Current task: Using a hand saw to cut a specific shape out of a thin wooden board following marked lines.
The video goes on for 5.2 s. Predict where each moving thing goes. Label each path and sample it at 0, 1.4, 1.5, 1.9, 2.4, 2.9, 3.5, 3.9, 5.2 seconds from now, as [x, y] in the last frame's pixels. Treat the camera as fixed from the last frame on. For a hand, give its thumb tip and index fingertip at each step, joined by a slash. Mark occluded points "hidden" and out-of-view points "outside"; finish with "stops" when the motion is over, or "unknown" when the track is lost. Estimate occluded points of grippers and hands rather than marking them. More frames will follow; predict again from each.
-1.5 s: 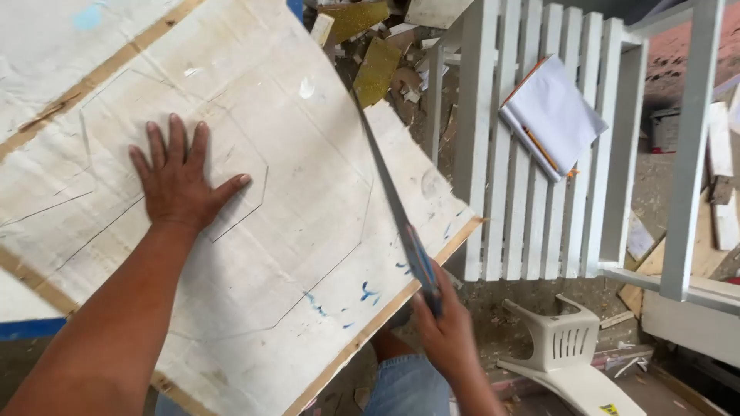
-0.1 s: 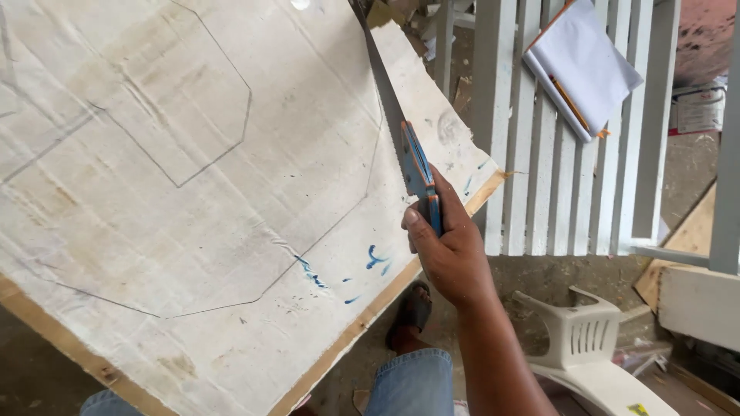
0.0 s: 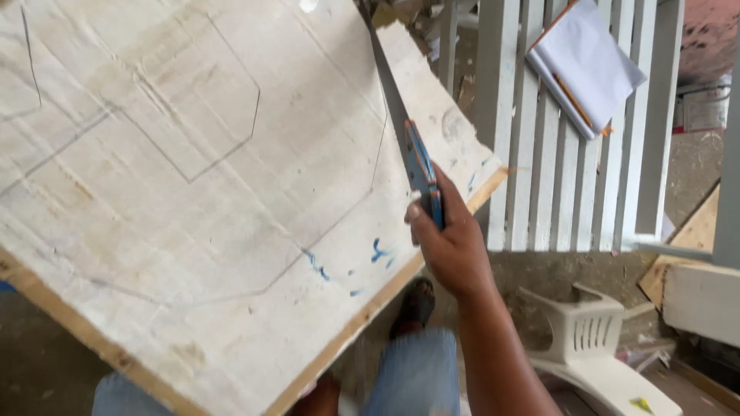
hand saw with blue handle: [399, 118] [403, 148] [408, 142] [401, 142] [405, 156] [401, 163] [428, 186] [394, 90] [413, 169]
white wooden board with marked lines: [208, 121] [213, 138] [206, 140] [201, 137] [205, 140] [197, 123] [204, 122] [205, 124] [201, 120]
left hand: outside/[330, 386] [315, 122]/[250, 58] [314, 121]/[249, 57] [310, 114]/[249, 61] [313, 119]/[256, 61] [331, 104]/[275, 58] [365, 120]/[324, 54] stops
right hand: [420, 209]/[434, 167] [407, 249]/[432, 189] [421, 241]/[443, 192] [416, 231]/[434, 192] [415, 237]/[436, 197] [404, 247]/[424, 208] [471, 276]/[452, 250] [418, 166]/[406, 143] [453, 259]/[442, 223]

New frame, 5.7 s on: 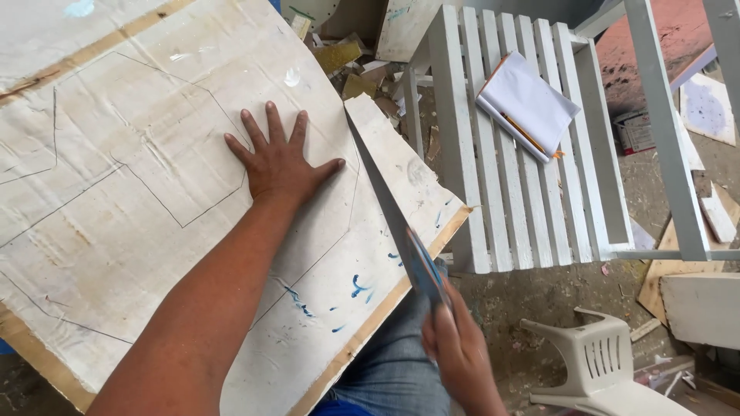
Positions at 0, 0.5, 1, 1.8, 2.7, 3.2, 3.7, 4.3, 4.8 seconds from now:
hand saw with blue handle: [397, 222] [350, 111] [359, 135] [359, 130] [351, 106] [391, 200] [350, 109] [341, 95] [356, 112]
left hand: [346, 161]/[299, 111] [344, 158]/[302, 113] [345, 157]/[302, 113] [345, 159]/[299, 108] [329, 156]/[296, 111] [331, 157]/[293, 108] [331, 158]/[293, 109] [331, 158]/[294, 109] [335, 169]/[306, 117]
right hand: [442, 305]/[426, 270] [385, 165]/[379, 150] [395, 200]/[387, 180] [397, 183]/[383, 171] [381, 145]/[374, 134] [439, 277]/[425, 252] [387, 151]/[379, 141] [357, 145]/[358, 102] [382, 167]/[387, 130]

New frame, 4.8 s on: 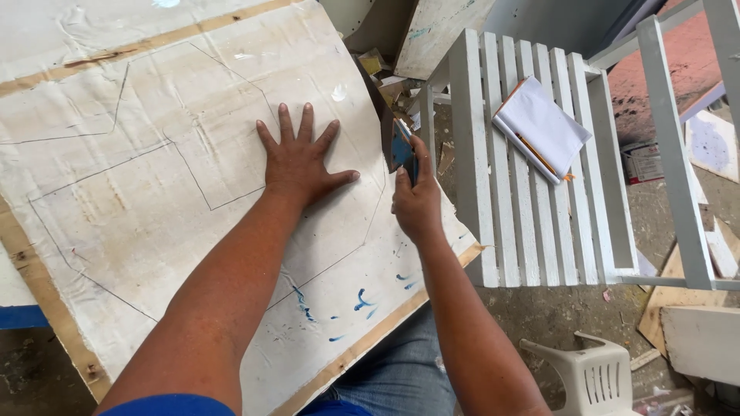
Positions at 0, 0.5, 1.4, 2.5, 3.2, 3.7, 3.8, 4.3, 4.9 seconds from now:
hand saw with blue handle: [386, 119] [399, 171] [409, 200] [422, 236] [431, 268] [396, 141] [405, 181] [392, 146] [430, 280]
left hand: [360, 172]/[336, 121] [362, 171]/[334, 122] [363, 177]/[330, 119] [363, 176]/[324, 117] [362, 175]/[322, 115] [362, 173]/[322, 120] [364, 173]/[323, 120] [363, 173]/[324, 119] [362, 173]/[323, 114]
right hand: [406, 172]/[414, 138] [409, 239]/[424, 196] [426, 270]/[436, 232] [446, 328]/[458, 289] [457, 375]/[476, 331] [407, 198]/[416, 159] [413, 247]/[425, 204] [407, 206]/[420, 169] [452, 380]/[467, 342]

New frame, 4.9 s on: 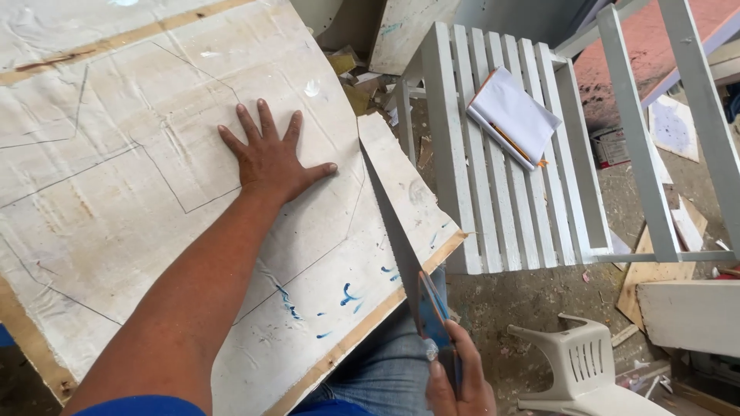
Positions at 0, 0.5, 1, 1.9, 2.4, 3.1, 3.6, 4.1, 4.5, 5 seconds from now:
hand saw with blue handle: [410, 268] [361, 129] [361, 132] [364, 136] [357, 124] [355, 120] [423, 237] [354, 117] [416, 244] [357, 130]
white wooden board with marked lines: [205, 163] [202, 164] [193, 167] [185, 169] [186, 176] [200, 170] stops
left hand: [338, 168]/[295, 111] [338, 165]/[295, 115] [111, 250]/[15, 231] [68, 312]/[80, 324] [109, 295]/outside [333, 158]/[278, 127] [340, 158]/[286, 112] stops
right hand: [437, 363]/[450, 326] [377, 187]/[383, 150] [362, 194]/[376, 169] [373, 190]/[373, 175] [370, 179]/[375, 154] [377, 184]/[390, 146] [466, 334]/[490, 284] [381, 165]/[383, 125] [458, 342]/[473, 295] [383, 190]/[388, 149]

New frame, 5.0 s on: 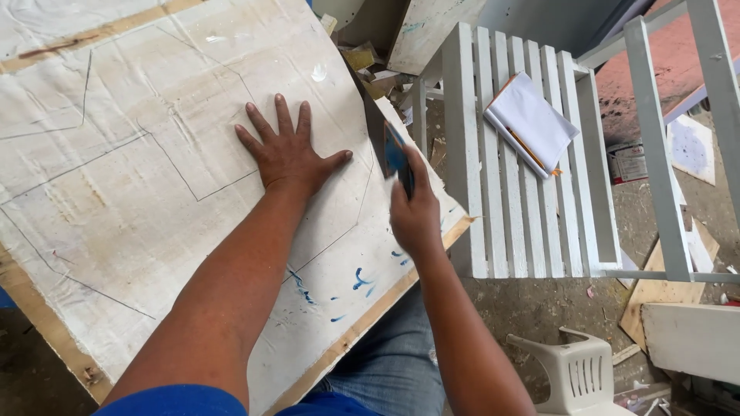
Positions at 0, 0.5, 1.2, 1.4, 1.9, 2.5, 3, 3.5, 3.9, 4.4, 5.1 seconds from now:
hand saw with blue handle: [376, 124] [396, 179] [421, 237] [393, 175] [377, 113] [423, 236] [389, 150] [393, 169] [389, 155] [390, 164] [421, 230]
right hand: [397, 186]/[405, 145] [423, 255]/[432, 218] [454, 334]/[471, 289] [416, 245]/[428, 208] [396, 165]/[409, 131] [457, 329]/[469, 297] [409, 211]/[412, 194] [414, 233]/[421, 209] [413, 216]/[417, 192] [411, 225]/[420, 200] [448, 315]/[456, 286]

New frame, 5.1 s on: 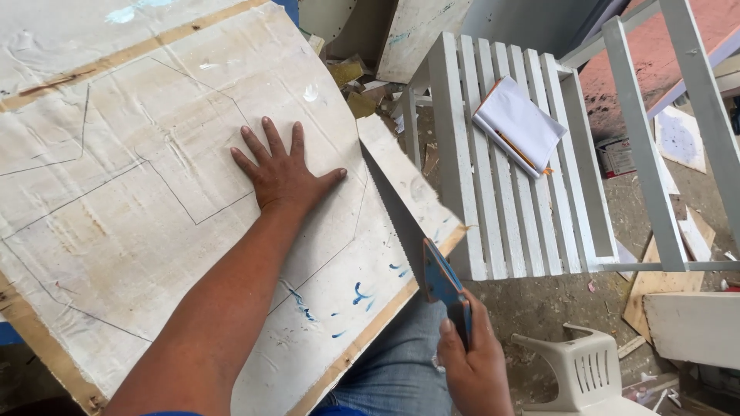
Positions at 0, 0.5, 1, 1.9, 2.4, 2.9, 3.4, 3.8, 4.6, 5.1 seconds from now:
hand saw with blue handle: [414, 240] [371, 148] [401, 220] [403, 229] [364, 139] [365, 137] [368, 142] [426, 274] [414, 256] [366, 136]
left hand: [347, 171]/[293, 122] [347, 172]/[293, 123] [346, 172]/[293, 123] [347, 171]/[297, 128] [347, 179]/[312, 136] [274, 160]/[224, 126] [323, 187]/[292, 144] stops
right hand: [446, 322]/[452, 294] [389, 201]/[396, 182] [429, 295]/[429, 274] [432, 309]/[437, 278] [381, 200]/[392, 178] [383, 197]/[392, 177] [387, 197]/[392, 177] [459, 370]/[471, 341] [443, 348]/[449, 319] [388, 186]/[392, 169]

